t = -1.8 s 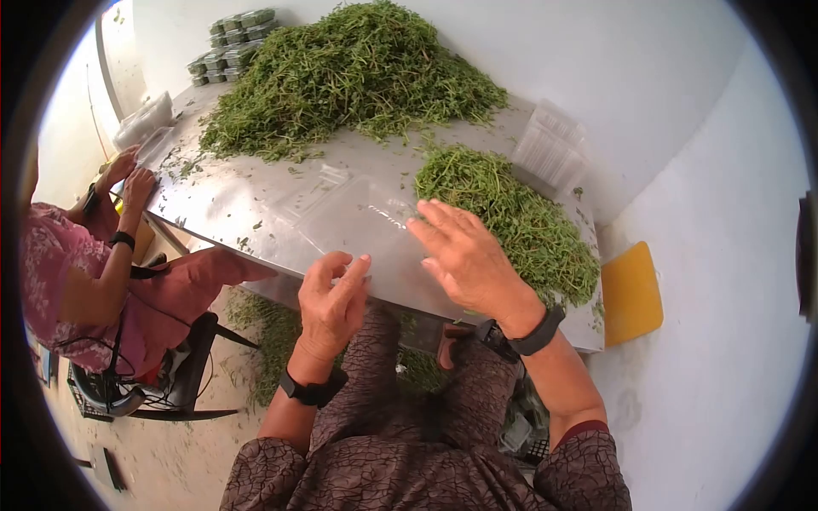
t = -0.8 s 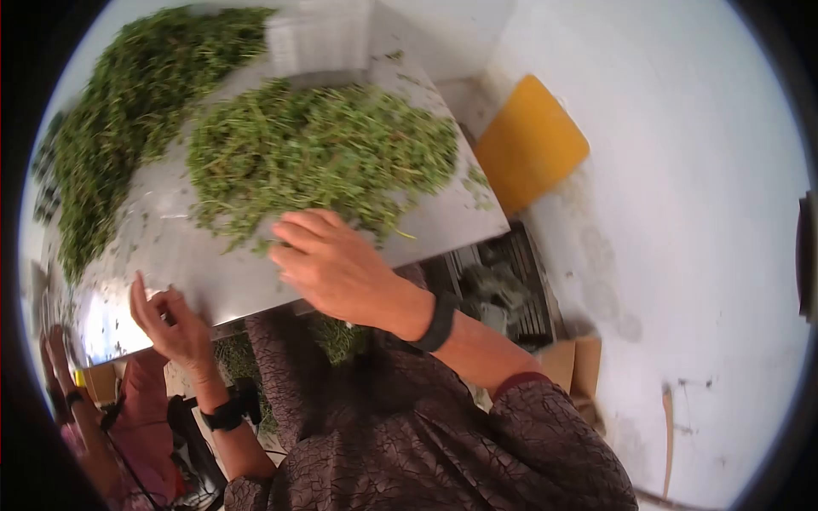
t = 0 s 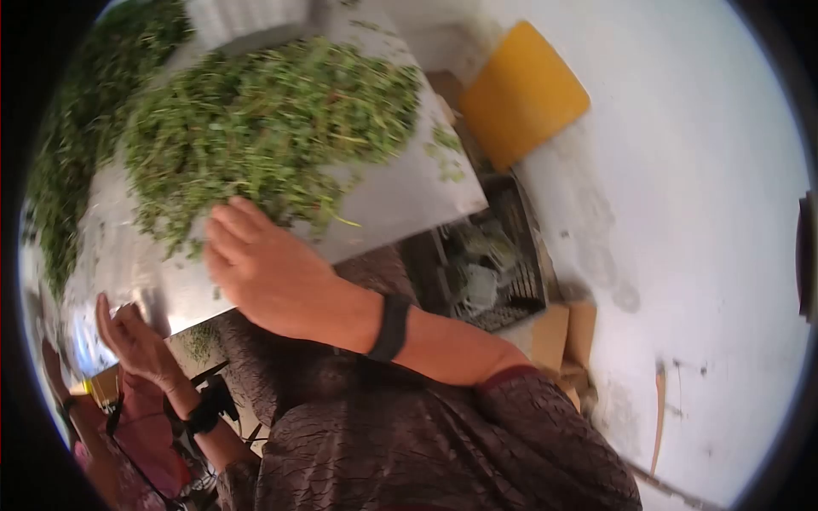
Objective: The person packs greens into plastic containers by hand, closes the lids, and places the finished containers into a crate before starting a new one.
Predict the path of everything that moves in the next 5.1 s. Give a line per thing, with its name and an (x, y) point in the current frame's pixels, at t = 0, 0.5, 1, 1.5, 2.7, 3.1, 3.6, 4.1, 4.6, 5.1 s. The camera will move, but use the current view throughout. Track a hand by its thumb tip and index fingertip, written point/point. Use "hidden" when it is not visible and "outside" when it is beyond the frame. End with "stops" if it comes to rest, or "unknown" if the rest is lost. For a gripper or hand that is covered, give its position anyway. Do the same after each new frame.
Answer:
clear plastic clamshell container: (121, 249) (87, 281) (84, 268) (84, 273) (86, 277) (86, 280) (85, 277) (91, 265) (89, 273) (87, 273)
bunch of green stems: hidden hidden hidden (152, 150) (42, 221) (94, 272) (97, 270) (105, 260) (104, 268) (105, 274)
left hand: (123, 310)/(104, 297) (123, 315)/(104, 297) (132, 302)/(108, 288) (130, 301)/(107, 290) (135, 302)/(108, 290) (136, 301)/(108, 292) (138, 303)/(110, 300) (140, 306)/(121, 310) stops
right hand: (226, 283)/(214, 251) (229, 270)/(205, 243) (162, 105)/(171, 64) (170, 130)/(158, 131) unknown

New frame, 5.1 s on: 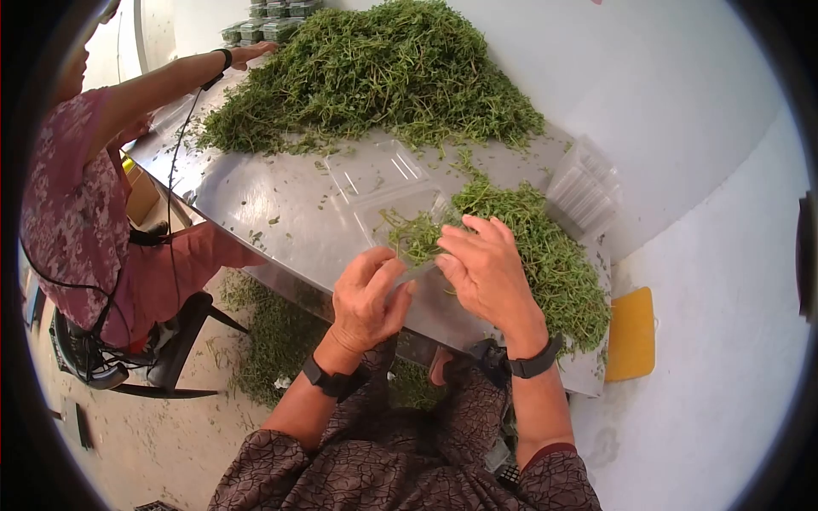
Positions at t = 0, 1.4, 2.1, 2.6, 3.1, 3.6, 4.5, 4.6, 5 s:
right hand: (443, 259)/(447, 247) (561, 282)/(563, 281) (539, 268)/(541, 272) (551, 241)/(546, 245) (502, 248)/(502, 242) (507, 310)/(507, 301) (514, 253)/(512, 252) (519, 251)/(518, 248) (491, 327)/(490, 321)

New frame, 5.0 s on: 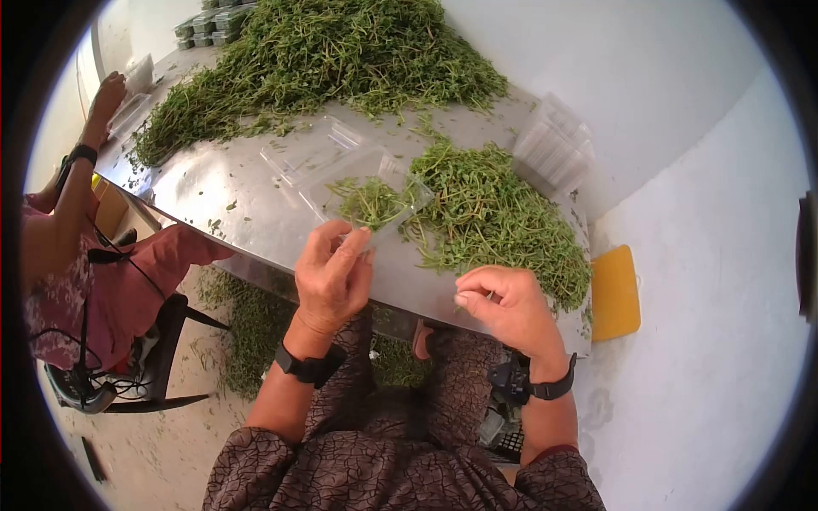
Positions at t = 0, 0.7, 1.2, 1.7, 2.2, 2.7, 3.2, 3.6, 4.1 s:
clear plastic clamshell container: (350, 183) (348, 183) (349, 183) (347, 182) (338, 180) (346, 183) (361, 202) (362, 199) (365, 207)
bunch of green stems: hidden hidden (502, 168) (537, 165) (410, 157) (372, 196) hidden hidden hidden
left hand: (362, 251)/(367, 230) (359, 255)/(365, 231) (359, 258)/(366, 233) (361, 253)/(364, 232) (358, 256)/(364, 233) (358, 256)/(365, 235) (330, 282)/(325, 252) (372, 284)/(362, 250) (373, 288)/(342, 250)
right hand: (465, 292)/(463, 286) (490, 176)/(497, 161) (520, 159)/(518, 154) (561, 155)/(555, 146) (454, 138)/(446, 136) (428, 226)/(425, 198) (390, 282)/(386, 257) (397, 280)/(390, 255) (403, 275)/(403, 251)

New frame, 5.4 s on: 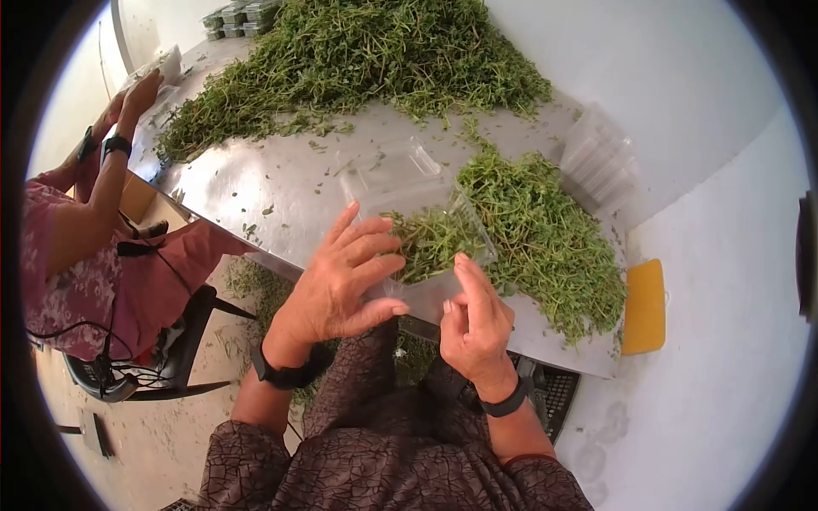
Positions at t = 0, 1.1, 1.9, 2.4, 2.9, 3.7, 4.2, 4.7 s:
left hand: (407, 314)/(399, 264) (429, 307)/(418, 261) (405, 330)/(377, 263) (394, 353)/(389, 331) (356, 310)/(357, 308) (364, 305)/(365, 304) (367, 308)/(365, 303) (369, 313)/(371, 315)
right hand: (456, 302)/(461, 264) (449, 301)/(450, 270) (452, 303)/(461, 268) (448, 306)/(460, 274) (454, 312)/(467, 284) (458, 315)/(466, 291) (453, 315)/(459, 293) (452, 313)/(457, 296)

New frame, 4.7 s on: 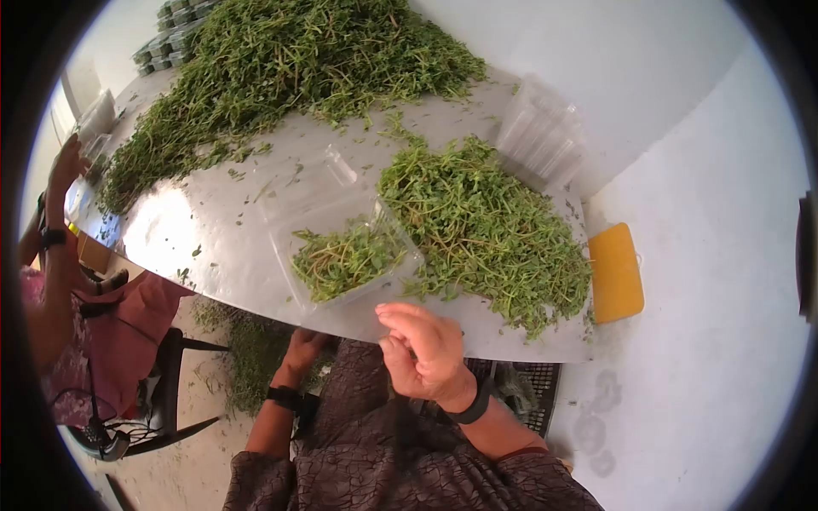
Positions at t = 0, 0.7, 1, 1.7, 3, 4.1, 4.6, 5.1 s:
clear plastic clamshell container: (335, 230) (335, 230) (317, 225) (315, 228) (311, 226) (306, 233) (302, 229) (316, 233)
small sprig of greens: hidden hidden hidden hidden (505, 172) (340, 244) hidden hidden
left hand: (326, 331)/(329, 332) (323, 320)/(311, 290) (324, 310)/(328, 293) (298, 303)/(305, 287) (295, 309)/(304, 294) (300, 310)/(305, 294) (298, 313)/(300, 288) (293, 311)/(295, 285)
right hand: (387, 332)/(386, 314) (385, 322)/(382, 312) (418, 317)/(415, 308) (463, 216)/(475, 205) (533, 180)/(513, 164) (347, 261)/(361, 254) (325, 292)/(336, 270) (393, 251)/(382, 224)

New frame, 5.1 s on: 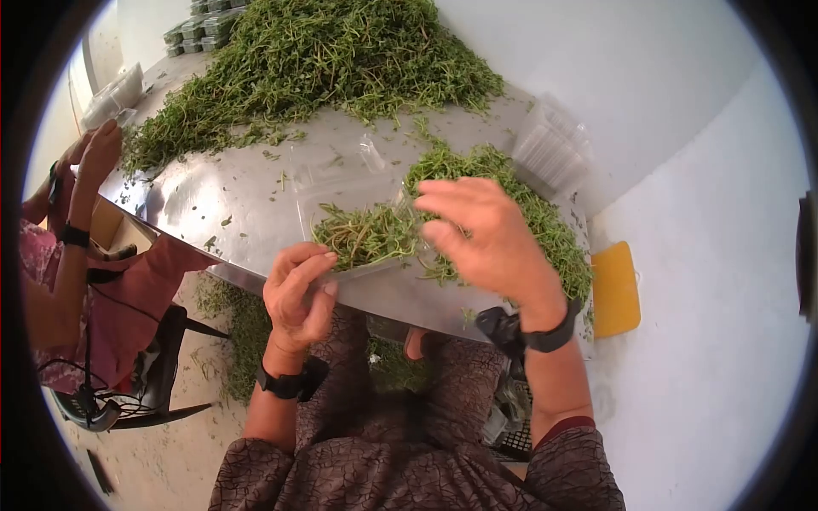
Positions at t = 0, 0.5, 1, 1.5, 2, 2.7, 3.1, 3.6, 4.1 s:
clear plastic clamshell container: (353, 211) (347, 203) (347, 203) (354, 209) (346, 211) (358, 206) (364, 201) stops
small bunch of leafy greens: hidden hidden (518, 226) (494, 184) (377, 227) hidden hidden hidden hidden
left hand: (322, 283)/(330, 256) (319, 276)/(326, 256) (321, 278)/(325, 259) (324, 282)/(333, 264) (324, 285)/(334, 264) (397, 278)/(387, 237) (397, 258)/(387, 234) (391, 305)/(416, 277) (438, 276)/(448, 253)
right hand: (428, 228)/(420, 205) (492, 256)/(496, 244) (529, 230)/(528, 227) (495, 204)/(491, 201) (400, 244)/(400, 226) (411, 289)/(409, 270) (412, 298)/(413, 279) (437, 334)/(447, 324) (482, 321)/(489, 320)

